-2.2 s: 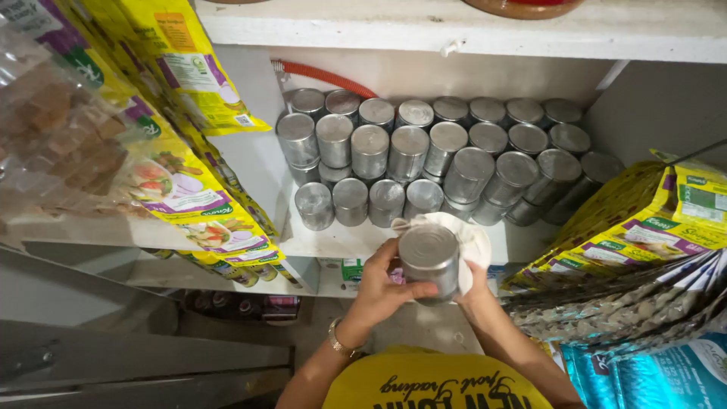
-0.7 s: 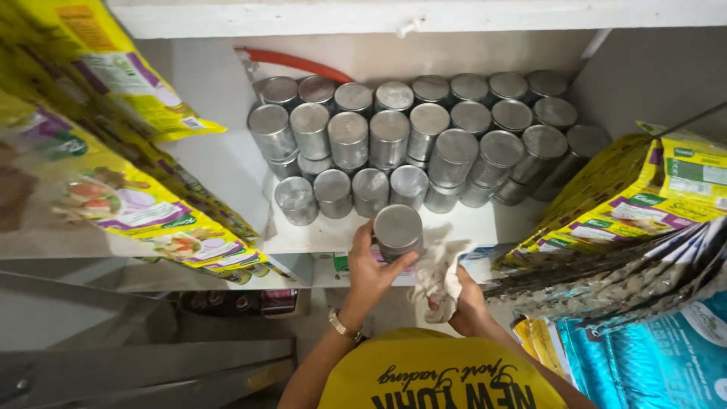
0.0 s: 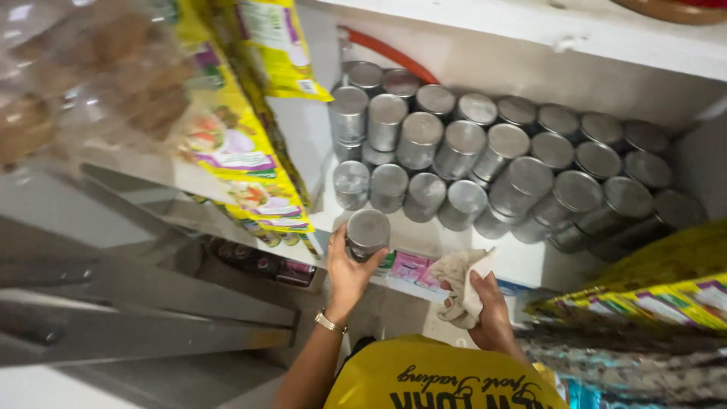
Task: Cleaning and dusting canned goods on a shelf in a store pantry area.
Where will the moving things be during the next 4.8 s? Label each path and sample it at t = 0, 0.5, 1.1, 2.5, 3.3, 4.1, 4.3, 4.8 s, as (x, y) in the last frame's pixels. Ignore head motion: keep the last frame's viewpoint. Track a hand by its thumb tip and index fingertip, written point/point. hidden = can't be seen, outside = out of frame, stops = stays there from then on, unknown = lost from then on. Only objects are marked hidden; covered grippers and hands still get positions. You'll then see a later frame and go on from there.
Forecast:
off-white cleaning cloth: (460, 284) (442, 279) (466, 291) (454, 289) (426, 264) (415, 255) (432, 253) (473, 281)
unlabeled silver tin can: (367, 234) (324, 235) (403, 227) (392, 287) outside outside outside outside
left hand: (385, 252)/(347, 223) (364, 249)/(324, 224) (403, 253)/(374, 218) (397, 288)/(356, 257) (223, 353)/(161, 382) (131, 395)/outside (190, 353)/(126, 387) (375, 200)/(330, 169)
right hand: (474, 274)/(471, 261) (455, 268)/(456, 242) (474, 290)/(483, 261) (464, 293)/(459, 273) (432, 268)/(422, 244) (421, 283)/(416, 260) (430, 282)/(430, 263) (466, 302)/(470, 285)

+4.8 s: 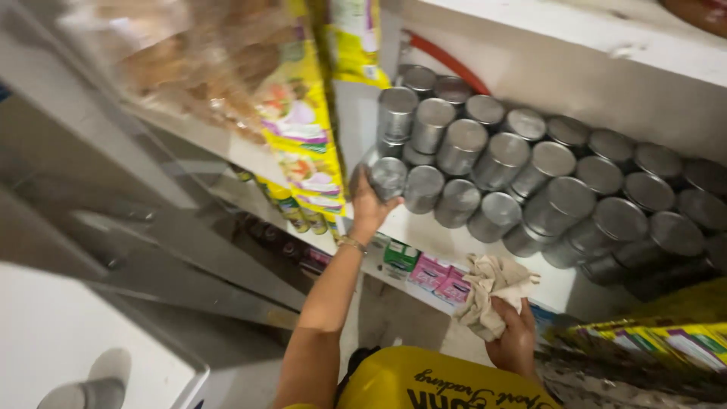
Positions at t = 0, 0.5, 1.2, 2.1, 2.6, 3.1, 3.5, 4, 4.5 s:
off-white cleaning cloth: (493, 292) (453, 224) (422, 227) (421, 214) (445, 228) (484, 239) (493, 239) (366, 168) hidden
unlabeled silver tin can: (387, 178) (390, 208) (409, 229) (417, 240) (423, 238) (443, 263) (462, 268) (356, 268) (350, 251)
left hand: (402, 202)/(363, 166) (403, 227)/(367, 195) (423, 248)/(402, 203) (429, 262)/(407, 210) (438, 258)/(421, 234) (444, 272)/(437, 229) (460, 278)/(459, 241) (374, 298)/(335, 255) (370, 286)/(341, 239)
right hand: (484, 312)/(489, 296) (461, 226)/(465, 209) (433, 234)/(428, 224) (428, 221)/(425, 213) (457, 226)/(457, 203) (478, 254)/(484, 234) (497, 248)/(472, 236) (364, 180)/(365, 163) (370, 221)/(362, 212)

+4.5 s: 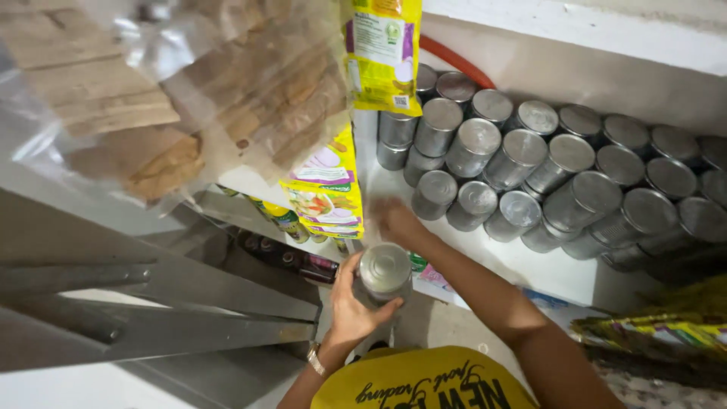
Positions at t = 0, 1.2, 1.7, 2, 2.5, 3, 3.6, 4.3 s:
off-white cleaning cloth: hidden (477, 279) (461, 274) (466, 273) (451, 254) (467, 243) (476, 292) (460, 272)
unlabeled silver tin can: hidden hidden hidden hidden (404, 305) (484, 283) (479, 274) (410, 239)
unlabeled silver tin can: (383, 274) (387, 174) stops
left hand: (397, 298)/(362, 252) (367, 305)/(334, 274) unknown
right hand: (378, 220)/(369, 211) (497, 298)/(495, 273) (477, 288)/(472, 266) (483, 287)/(479, 264) (471, 270)/(465, 248) (481, 275)/(477, 260) (490, 253)/(473, 242) (488, 252)/(465, 249)

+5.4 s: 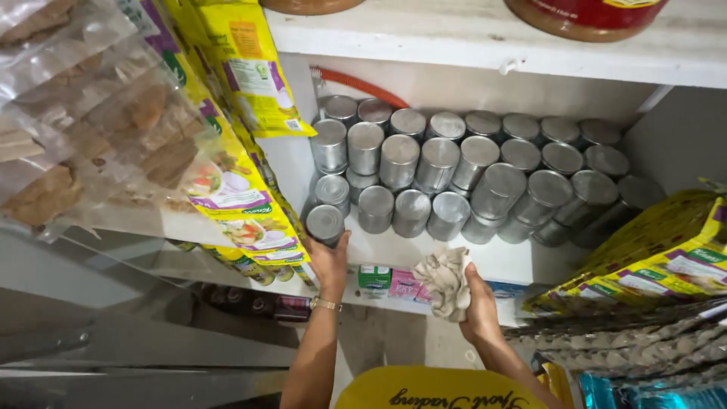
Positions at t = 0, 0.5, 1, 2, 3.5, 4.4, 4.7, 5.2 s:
off-white cleaning cloth: (444, 281) (434, 330) (432, 324) (429, 311) (414, 248) (403, 248) (398, 234) (394, 237)
unlabeled silver tin can: (375, 209) (375, 209) (375, 209) (373, 206) (387, 265) (386, 257) (396, 275) (395, 274)
right hand: (470, 266)/(448, 261) (447, 341)/(434, 327) (441, 376)/(440, 362) (442, 306)/(432, 291) (424, 269)/(408, 257) (418, 269)/(399, 259) (411, 261)/(394, 250) (409, 262)/(390, 252)

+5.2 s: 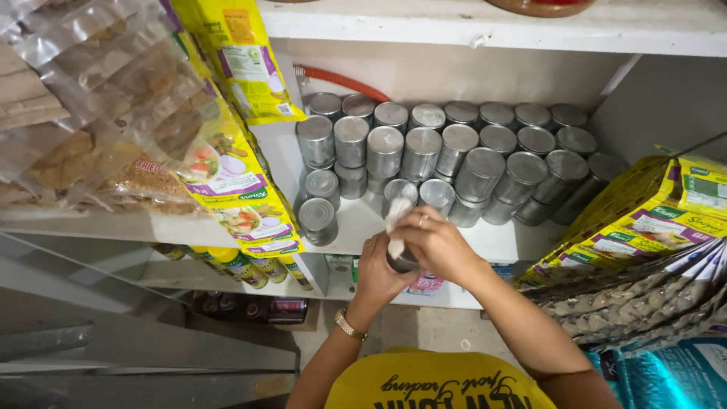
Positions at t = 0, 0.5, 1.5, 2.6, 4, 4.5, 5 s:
off-white cleaning cloth: (398, 220) (394, 220) (423, 249) (446, 233) (432, 275) (397, 251) (383, 226)
unlabeled silver tin can: (402, 253) (397, 248) (396, 234) (411, 247) (363, 221) stops
left hand: (418, 268)/(392, 232) (413, 266)/(386, 226) (415, 254)/(386, 218) (434, 275)/(397, 227) (384, 234)/(340, 216) (353, 241)/(316, 233) (349, 248)/(314, 236)
right hand: (413, 244)/(395, 235) (409, 240)/(392, 230) (421, 258)/(430, 235) (448, 241)/(431, 230) (453, 252)/(433, 254) (397, 248)/(412, 257) (366, 235)/(382, 239)

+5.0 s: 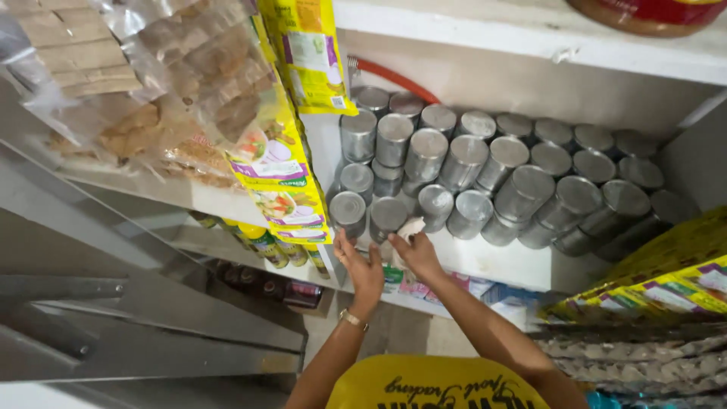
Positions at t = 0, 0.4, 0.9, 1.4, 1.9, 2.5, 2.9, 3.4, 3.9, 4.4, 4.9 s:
off-white cleaning cloth: (410, 229) (400, 229) (398, 237) (430, 253) (490, 285) (511, 283) (544, 251) (450, 245) (448, 263) (437, 266) (442, 272)
unlabeled silver tin can: (426, 155) (426, 155) (426, 155) (426, 155) (431, 146) (427, 154) (433, 165) (433, 228) (429, 247) (423, 247) (423, 247)
left hand: (373, 247)/(340, 230) (371, 250)/(340, 230) (369, 249)/(340, 229) (380, 263)/(363, 235) (445, 167)/(408, 139) (444, 164)/(405, 143) (447, 182)/(407, 149) (451, 250)/(423, 204) (447, 269)/(423, 223) (442, 265)/(414, 222) (440, 267)/(416, 225)
right hand: (392, 237)/(407, 243) (377, 240)/(398, 217) (374, 247)/(400, 213) (409, 258)/(427, 234) (497, 278)/(480, 263) (540, 271)/(513, 257) (539, 253)/(545, 244) (468, 243)/(446, 228) (462, 266)/(441, 252) (453, 272)/(429, 259) (456, 271)/(432, 260)

